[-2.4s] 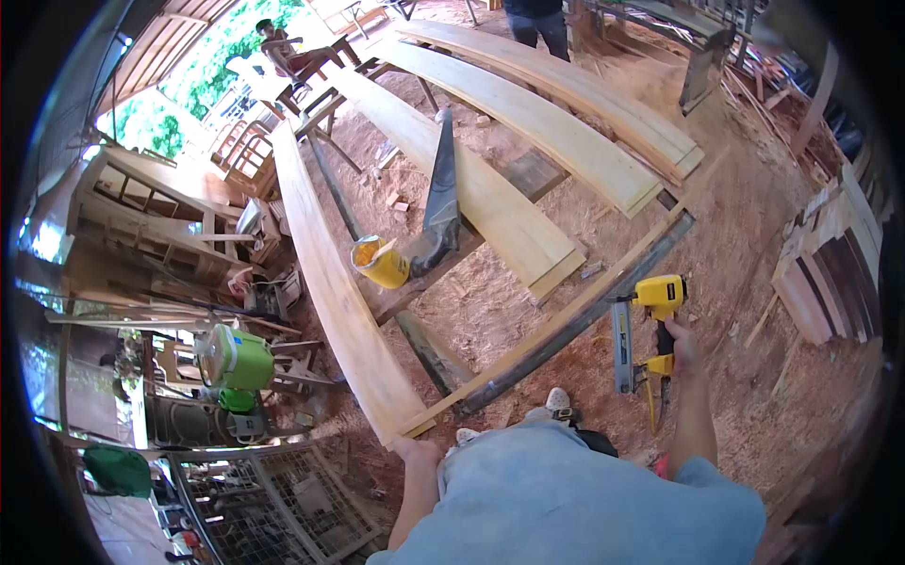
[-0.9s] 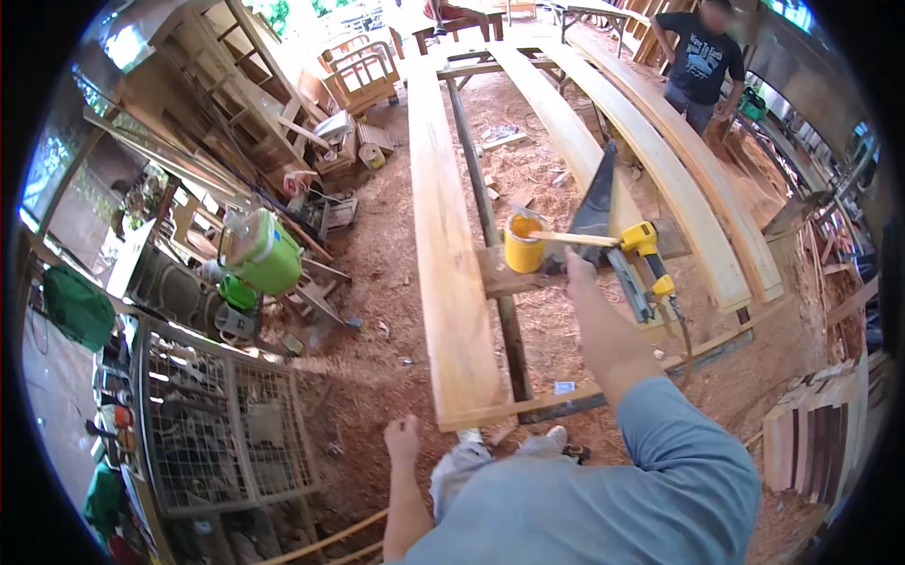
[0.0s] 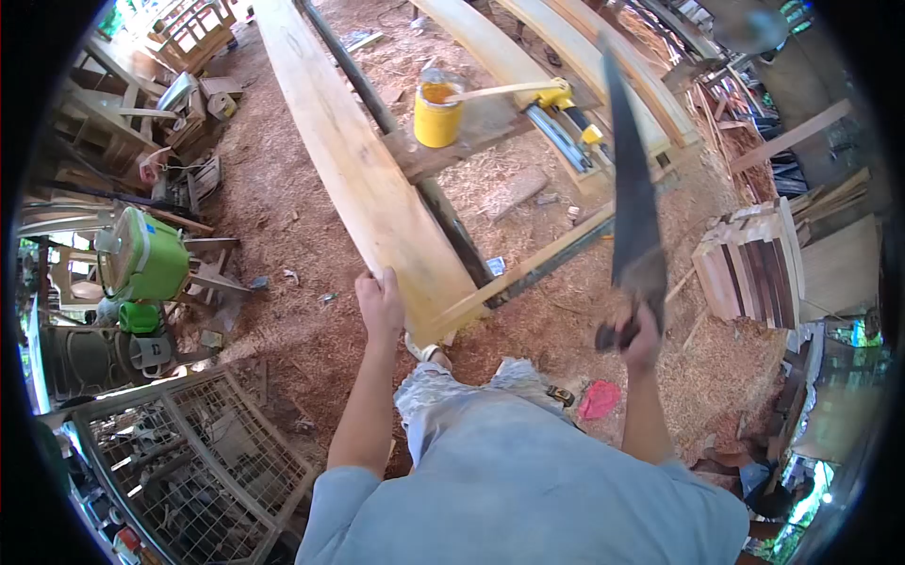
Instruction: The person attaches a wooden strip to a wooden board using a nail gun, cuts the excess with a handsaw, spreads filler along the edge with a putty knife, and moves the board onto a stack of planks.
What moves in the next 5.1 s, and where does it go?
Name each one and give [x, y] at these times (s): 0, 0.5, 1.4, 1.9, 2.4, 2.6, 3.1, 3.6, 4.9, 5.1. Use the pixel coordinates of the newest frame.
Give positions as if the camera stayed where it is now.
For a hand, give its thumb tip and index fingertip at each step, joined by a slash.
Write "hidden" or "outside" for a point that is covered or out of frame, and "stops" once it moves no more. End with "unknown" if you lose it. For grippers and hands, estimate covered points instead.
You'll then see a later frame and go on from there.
handsaw: [635, 219] [587, 369] [562, 391] [558, 388] [560, 382] [581, 427] [599, 435] [621, 440] [605, 385] [620, 311]
left hand: [388, 265]/[379, 268] [403, 256]/[387, 266] [397, 257]/[380, 268] [398, 257]/[380, 268] [400, 259]/[381, 267] [393, 257]/[376, 265] [400, 256]/[380, 265] [401, 254]/[378, 262] [398, 267]/[382, 271] [444, 300]/[429, 286]
right hand: [643, 302]/[626, 316] [594, 429]/[603, 398] [569, 422]/[568, 390] [558, 408]/[559, 376] [556, 404]/[555, 373] [600, 469]/[600, 440] [599, 473]/[602, 439] [602, 466]/[604, 433] [648, 435]/[642, 418] [659, 364]/[644, 358]

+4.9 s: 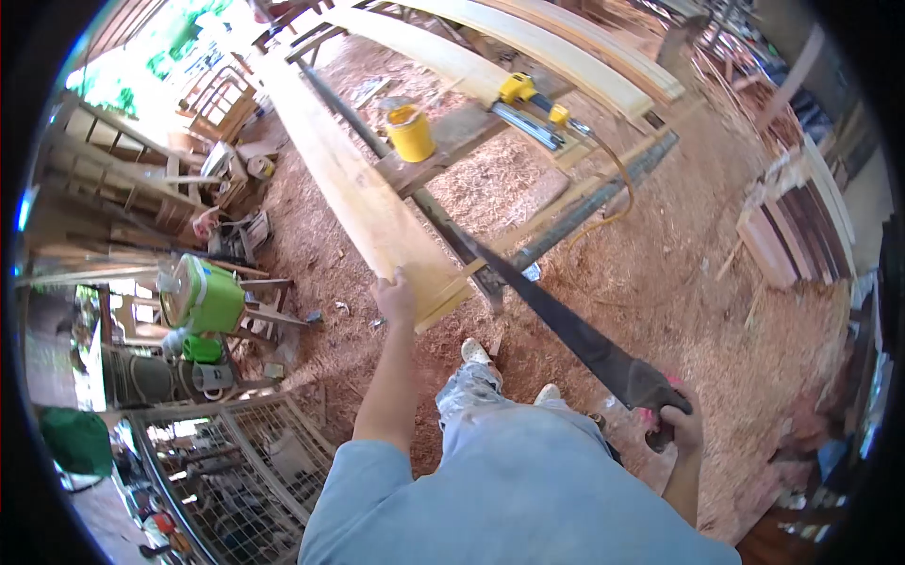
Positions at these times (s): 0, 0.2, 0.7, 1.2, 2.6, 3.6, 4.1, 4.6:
handsaw: [587, 343] [589, 260] [487, 185] [491, 184] hidden [400, 225] stops
long wide wooden board: [332, 169] [330, 173] [410, 121] stops
left hand: [397, 267]/[389, 274] [436, 288]/[422, 278] [453, 327]/[445, 323] [414, 456]/[414, 461] outside outside unknown
right hand: [667, 408]/[661, 390] [667, 322]/[653, 320] [545, 191]/[523, 201] [513, 211]/[518, 231] [255, 374]/[260, 373] [239, 384]/[244, 380] unknown

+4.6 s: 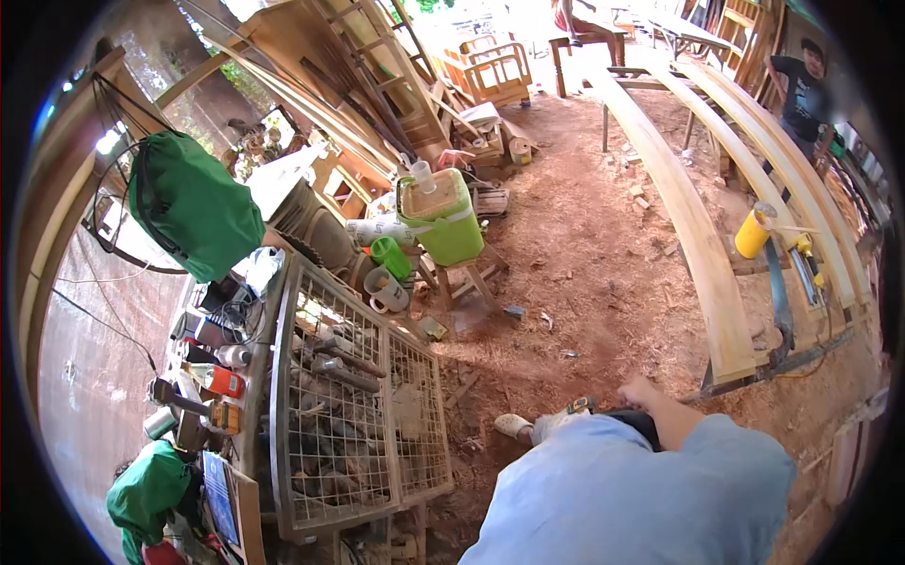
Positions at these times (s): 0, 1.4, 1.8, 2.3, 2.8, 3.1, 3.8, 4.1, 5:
wide dark putty knife: hidden hidden hidden hidden [482, 46] [483, 45] [529, 38] [550, 37] [600, 57]
thin metal blade: hidden hidden hidden [586, 50] [567, 68] [557, 61] hidden hidden hidden
left hand: outside [500, 253]/[496, 260] [508, 118]/[509, 122] [504, 107]/[502, 106] [491, 63]/[492, 65] [480, 54]/[473, 58] [494, 48]/[493, 47] [551, 49]/[551, 49] [544, 74]/[542, 75]
right hand: [620, 390]/[621, 397] [595, 156]/[595, 159] [588, 92]/[588, 95] [586, 52]/[586, 53] [571, 65]/[572, 66] [561, 57]/[563, 59] [562, 66]/[565, 70] [554, 47]/[561, 47] [602, 63]/[603, 66]

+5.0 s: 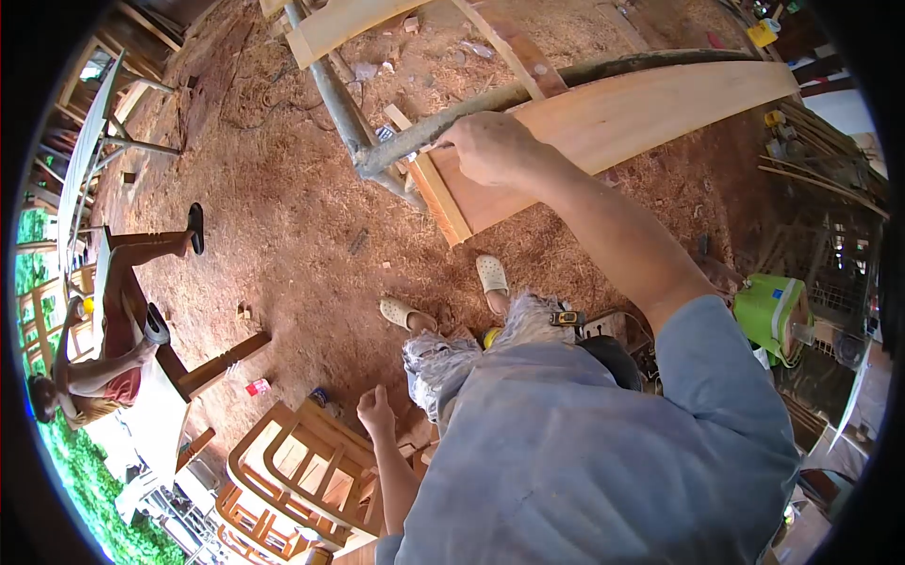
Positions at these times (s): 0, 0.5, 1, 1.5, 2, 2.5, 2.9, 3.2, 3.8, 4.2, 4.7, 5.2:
wide dark putty knife: [431, 145] [430, 147] [459, 182] [480, 206] [482, 178] [436, 147] [467, 202] [480, 230] [495, 241] [502, 254] [685, 233] [795, 212]
left hand: [380, 383]/[380, 387] [388, 407]/[392, 413] [378, 395]/[382, 402] [382, 393]/[384, 400] [385, 395]/[388, 402] [390, 403]/[394, 409] [389, 398]/[393, 404] [390, 390]/[396, 397] [390, 360]/[391, 365] [348, 291]/[353, 289] [477, 134]/[473, 113] [672, 117]/[649, 112]
right hand: [463, 143]/[457, 145] [454, 143]/[456, 149] [481, 176]/[467, 176] [492, 225]/[496, 223] [507, 179]/[479, 176] [465, 137]/[457, 137] [501, 191]/[475, 192] [516, 219]/[492, 219] [506, 224]/[508, 204] [532, 236]/[530, 227] [672, 237]/[662, 217] [780, 225]/[772, 212]

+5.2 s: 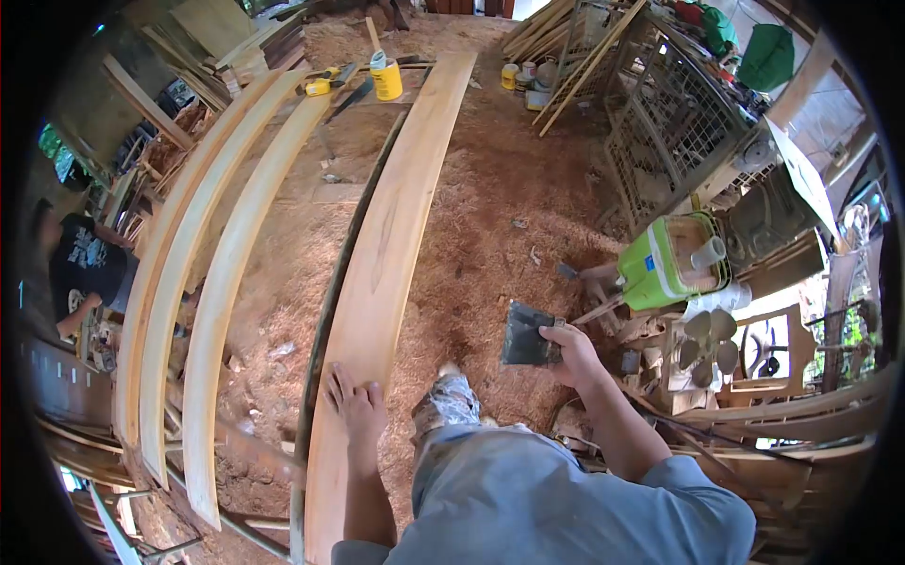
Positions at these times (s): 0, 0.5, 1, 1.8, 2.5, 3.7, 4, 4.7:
wide dark putty knife: [529, 336] [520, 161] [503, 72] [461, 63] [450, 62] [446, 41] [478, 38] [460, 49]
long wide wooden board: [393, 219] [393, 219] [393, 219] [393, 219] [393, 219] [393, 219] [393, 219] [409, 267]
left hand: [372, 381]/[363, 387] [490, 160]/[489, 147] [500, 80]/[498, 73] [463, 62]/[459, 67] [450, 60]/[448, 64] [445, 43]/[444, 41] [486, 49]/[483, 47] [403, 129]/[400, 151]
right hand: [544, 329]/[528, 322] [537, 155]/[528, 157] [508, 70]/[501, 77] [537, 73]/[537, 78] [535, 66]/[535, 70] [502, 46]/[498, 50] [483, 34]/[477, 41] [469, 41]/[458, 46]

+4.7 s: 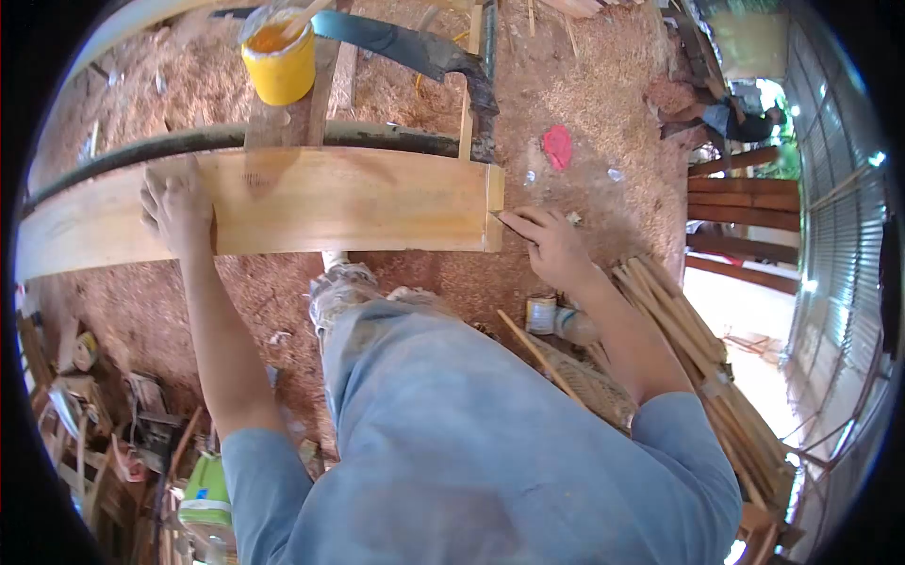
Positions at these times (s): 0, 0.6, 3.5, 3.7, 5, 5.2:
wide dark putty knife: [505, 216] [519, 210] hidden [456, 218] [567, 229] [536, 168]
long wide wooden board: [170, 209] [195, 204] hidden [257, 206] [177, 221] [177, 221]

